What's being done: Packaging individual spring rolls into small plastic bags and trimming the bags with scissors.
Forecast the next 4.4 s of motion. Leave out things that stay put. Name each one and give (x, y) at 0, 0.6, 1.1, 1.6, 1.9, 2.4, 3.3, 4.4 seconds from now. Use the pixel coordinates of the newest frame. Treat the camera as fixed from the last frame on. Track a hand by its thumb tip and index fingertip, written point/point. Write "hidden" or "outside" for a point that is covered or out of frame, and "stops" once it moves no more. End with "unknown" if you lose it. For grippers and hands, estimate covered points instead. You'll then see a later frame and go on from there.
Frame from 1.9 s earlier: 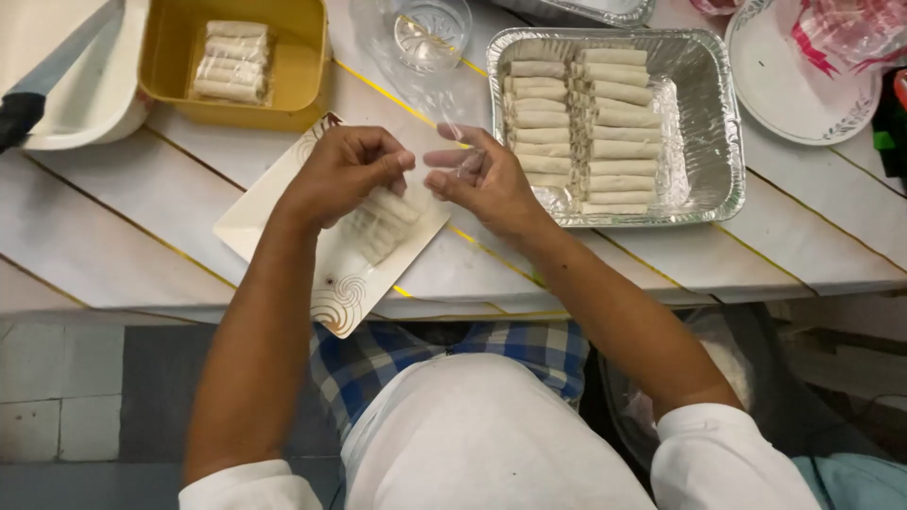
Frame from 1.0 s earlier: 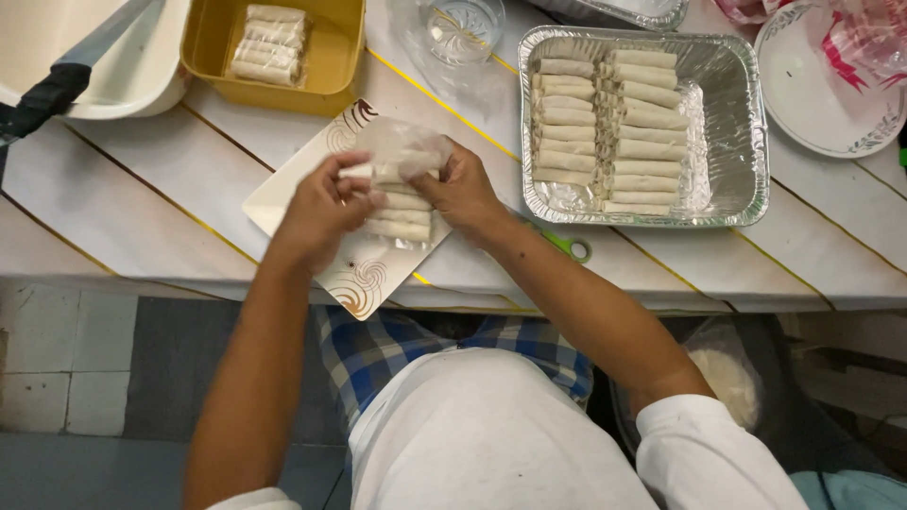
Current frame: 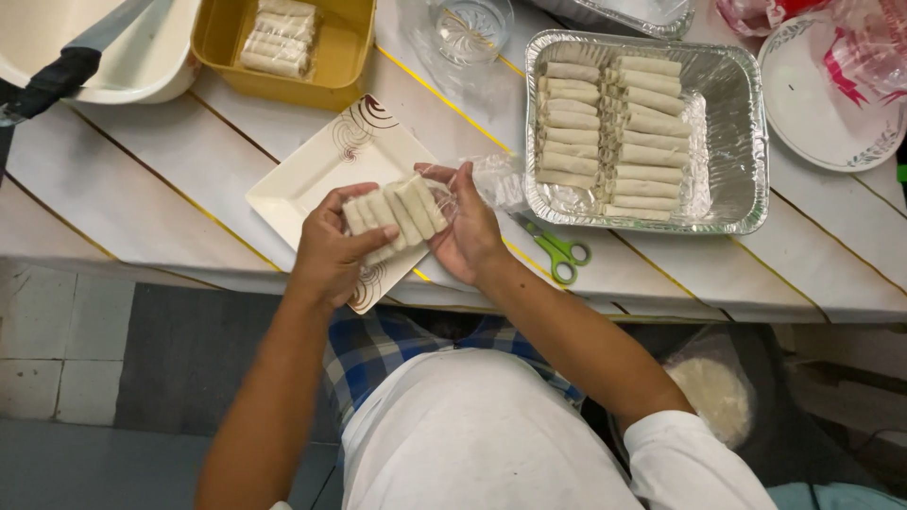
clear bag of spring rolls: (395, 218) (401, 219) (398, 234) (406, 252) (411, 264) (414, 284) (389, 295) (488, 225)
left hand: (395, 234)/(373, 190) (341, 217)/(348, 189) (384, 246)/(383, 217) (381, 257)/(386, 237) (369, 272)/(395, 223) (354, 295)/(389, 231) (341, 294)/(372, 245) (476, 277)/(485, 262)
right hand: (471, 162)/(426, 170) (476, 152)/(429, 159) (464, 157)/(409, 162) (461, 162)/(408, 149) (454, 167)/(395, 152) (457, 189)/(418, 184) (450, 324)/(443, 236) (513, 200)/(469, 200)

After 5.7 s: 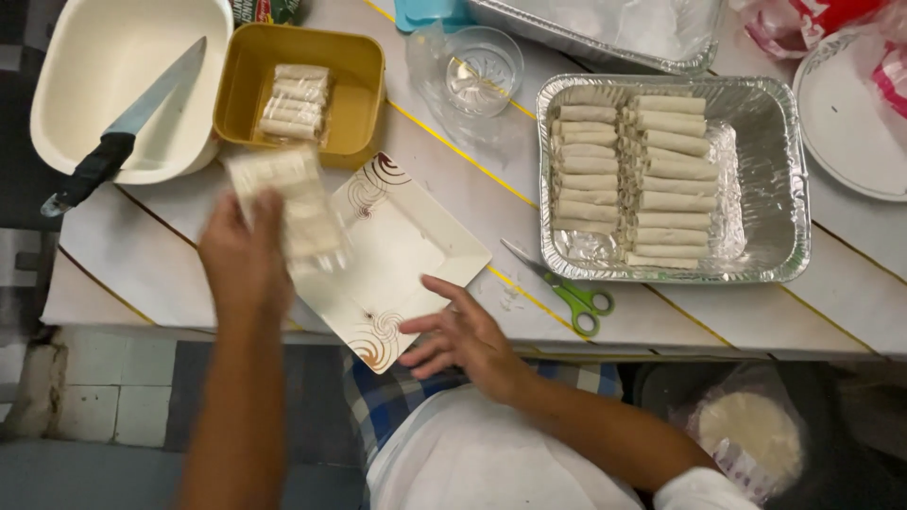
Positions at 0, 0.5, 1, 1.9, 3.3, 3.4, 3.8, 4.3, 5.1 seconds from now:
clear bag of spring rolls: (292, 208) (331, 90) (350, 97) stops
clear bag of spring rolls: (295, 102) hidden hidden (300, 97) (303, 118) (309, 113) (314, 110) (309, 104) (302, 100)
left hand: (277, 188)/(275, 198) (331, 64)/(325, 67) (344, 71)/(318, 64) (280, 108)/(291, 64) (310, 139)/(285, 81) (329, 151)/(298, 86) (343, 154)/(299, 92) (346, 146)/(309, 83) (332, 143)/(302, 99)
right hand: (447, 313)/(425, 278) (522, 323)/(499, 293) (522, 312)/(498, 287) (505, 329)/(495, 294) (487, 342)/(485, 303) stops

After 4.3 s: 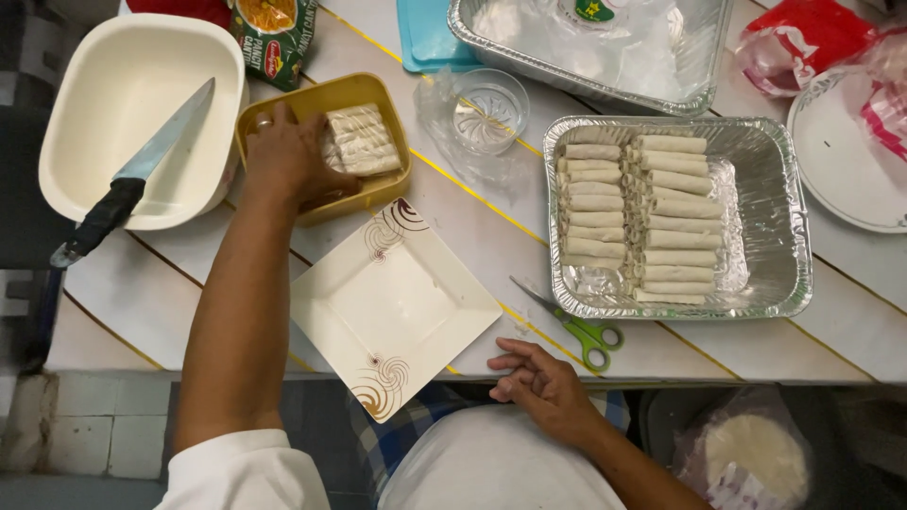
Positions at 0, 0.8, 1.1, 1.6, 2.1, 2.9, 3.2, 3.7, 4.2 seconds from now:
clear bag of spring rolls: (363, 140) (363, 140) (363, 140) (363, 140) (363, 140) (333, 131) (335, 130) (335, 120) (339, 129)
clear bag of spring rolls: (326, 153) (321, 153) (317, 158) (289, 181) (289, 181) (308, 183) (327, 183) (328, 173) (320, 178)
left hand: (359, 188)/(321, 127) (346, 187)/(316, 144) (346, 197)/(312, 126) (254, 121)/(254, 110) (244, 149)/(246, 142) (288, 169)/(282, 145) (324, 184)/(321, 149) (346, 167)/(337, 160) (326, 183)/(320, 147)
right hand: (505, 383)/(501, 345) (505, 384)/(498, 345) (498, 390)/(492, 347) (426, 276)/(425, 246) (373, 167)/(357, 140) (333, 172)/(321, 158) (340, 146)/(332, 135) (349, 133)/(332, 117) (352, 154)/(341, 130)

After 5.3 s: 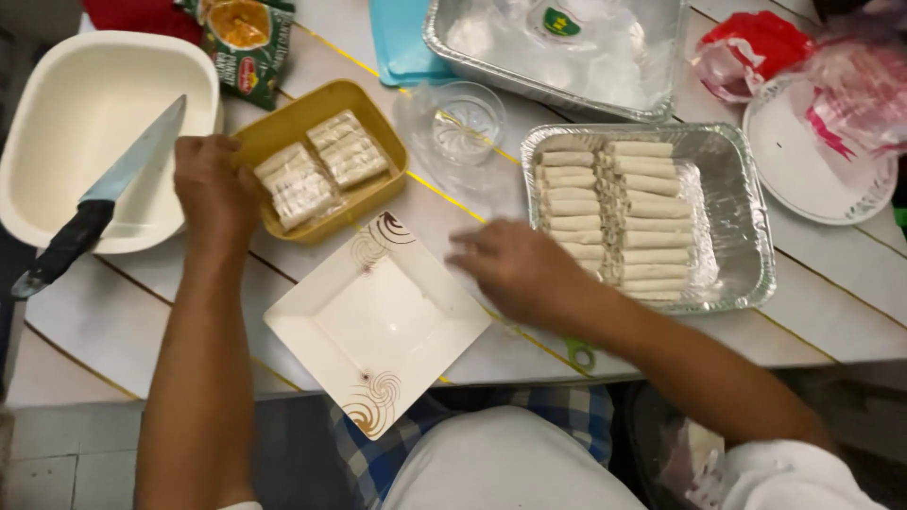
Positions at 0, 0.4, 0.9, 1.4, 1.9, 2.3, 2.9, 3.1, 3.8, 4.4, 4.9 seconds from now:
left hand: (241, 172)/(234, 149) (297, 199)/(274, 173) (293, 241)/(311, 215) (308, 228)/(295, 193) (377, 297)/(348, 263) (434, 297)/(415, 272) (436, 312)/(424, 288) (440, 319)/(427, 292) (439, 288)/(427, 257) (505, 252)/(506, 230) (678, 115)/(655, 79)
right hand: (472, 268)/(456, 262) (532, 400)/(528, 388) (568, 411)/(568, 396) (593, 407)/(595, 390) (596, 395)/(602, 379) (660, 355)/(674, 338) (695, 330)/(694, 319) (686, 332)/(696, 317) (684, 330)/(709, 310) (691, 327)/(708, 308) (693, 325)/(709, 307)

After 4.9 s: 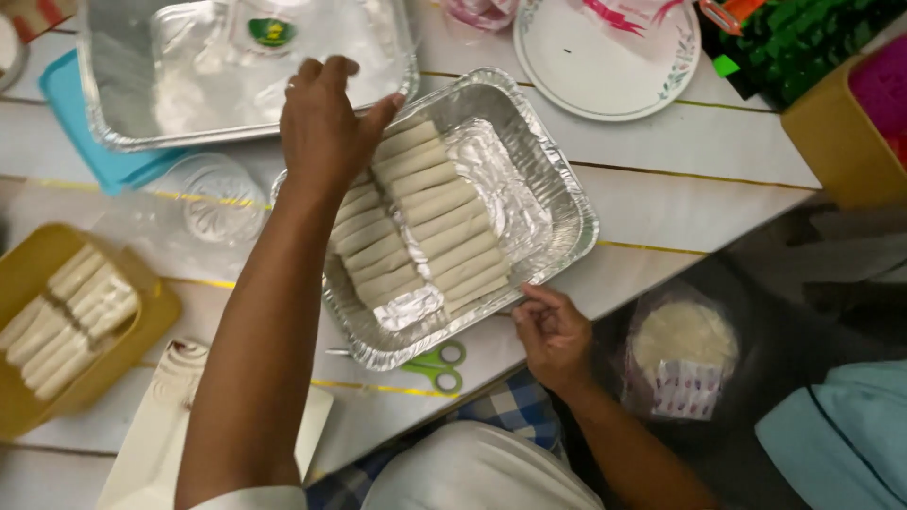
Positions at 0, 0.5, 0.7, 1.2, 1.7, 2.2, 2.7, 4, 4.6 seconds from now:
empty clear plastic bag: hidden outside (273, 23) (250, 392) (279, 495) (263, 491) (241, 503) (257, 501) (272, 490)
left hand: (399, 101)/(354, 72) outside/(309, 5) (306, 8)/(283, 2) (259, 341)/(250, 326) (239, 478)/(241, 472) (200, 447)/(211, 438) (122, 467)/(122, 470) outside outside
right hand: (517, 313)/(525, 287) (519, 312)/(526, 283) (519, 313)/(524, 288) (490, 366)/(486, 335) (265, 413)/(270, 402) (238, 428)/(204, 372) (288, 468)/(297, 471) outside (297, 495)/(319, 484)

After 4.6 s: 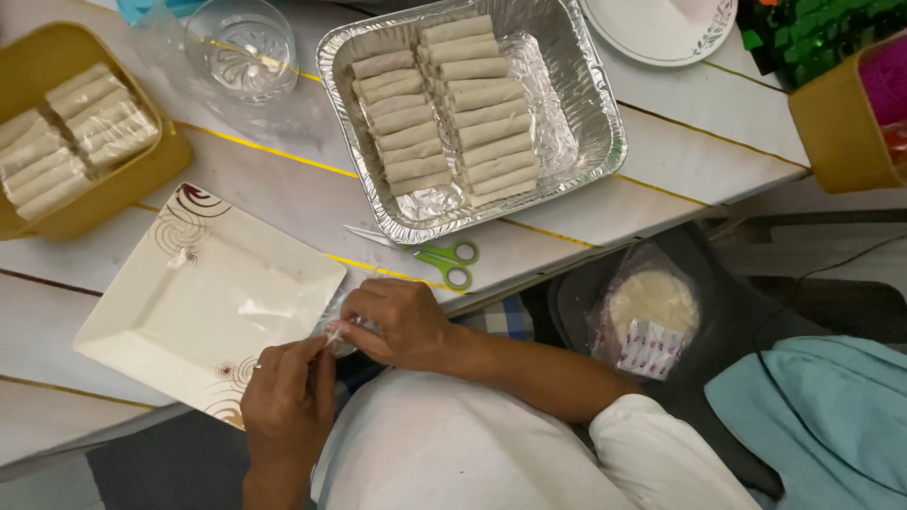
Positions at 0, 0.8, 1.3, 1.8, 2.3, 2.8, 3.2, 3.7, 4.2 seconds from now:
empty clear plastic bag: (305, 315) (309, 334) (305, 327) (284, 343) (296, 330) (292, 337) (296, 332) (296, 340) (306, 333)
left hand: (326, 347)/(323, 340) (284, 342)/(284, 345) (297, 351)/(285, 376) (263, 344)/(255, 379) (297, 353)/(289, 387) (286, 346)/(278, 375) (311, 353)/(293, 389) (278, 343)/(255, 357) (300, 356)/(280, 360)
right hand: (330, 322)/(350, 320) (335, 325)/(365, 331) (320, 343)/(315, 340) (311, 385)/(311, 371) (297, 302)/(315, 301) (298, 329)/(323, 338) (287, 339)/(295, 314) (290, 342)/(293, 330) (296, 335)/(301, 333)

